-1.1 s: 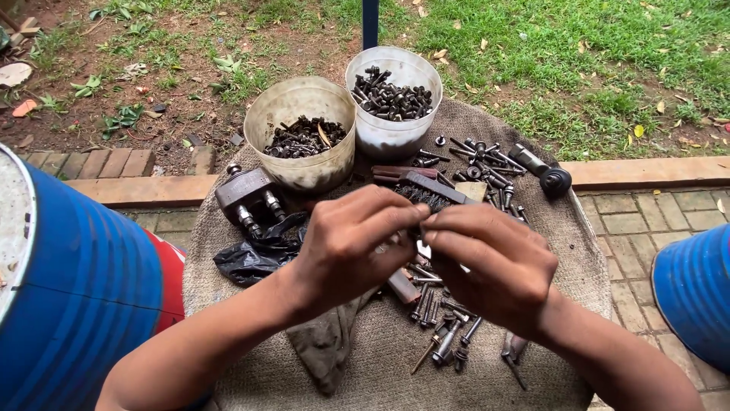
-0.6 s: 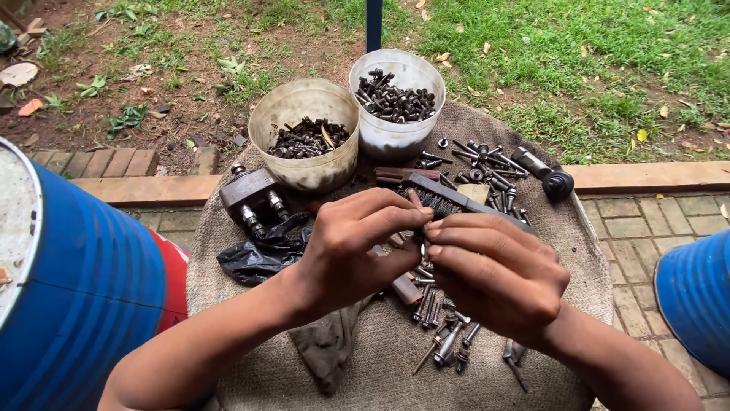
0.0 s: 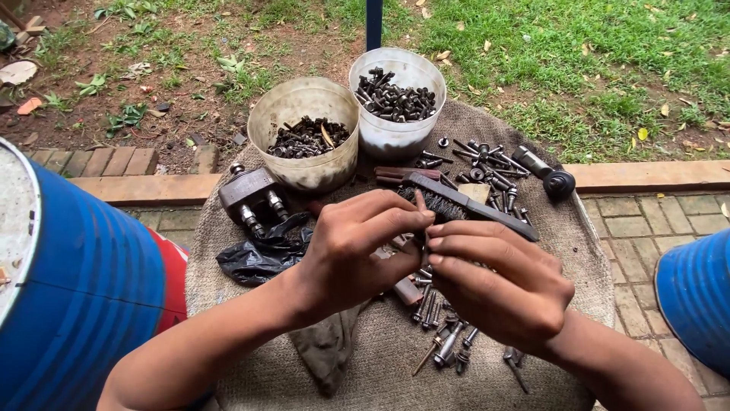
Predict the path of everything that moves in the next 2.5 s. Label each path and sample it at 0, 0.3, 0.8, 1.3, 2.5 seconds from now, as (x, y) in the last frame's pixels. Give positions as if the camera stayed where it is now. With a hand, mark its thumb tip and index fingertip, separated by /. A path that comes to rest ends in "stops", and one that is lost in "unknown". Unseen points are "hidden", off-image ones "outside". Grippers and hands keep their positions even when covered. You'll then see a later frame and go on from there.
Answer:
right hand: (429, 270)/(429, 262) (432, 259)/(435, 245) (431, 268)/(432, 253) (427, 271)/(427, 261) (428, 262)/(426, 258)

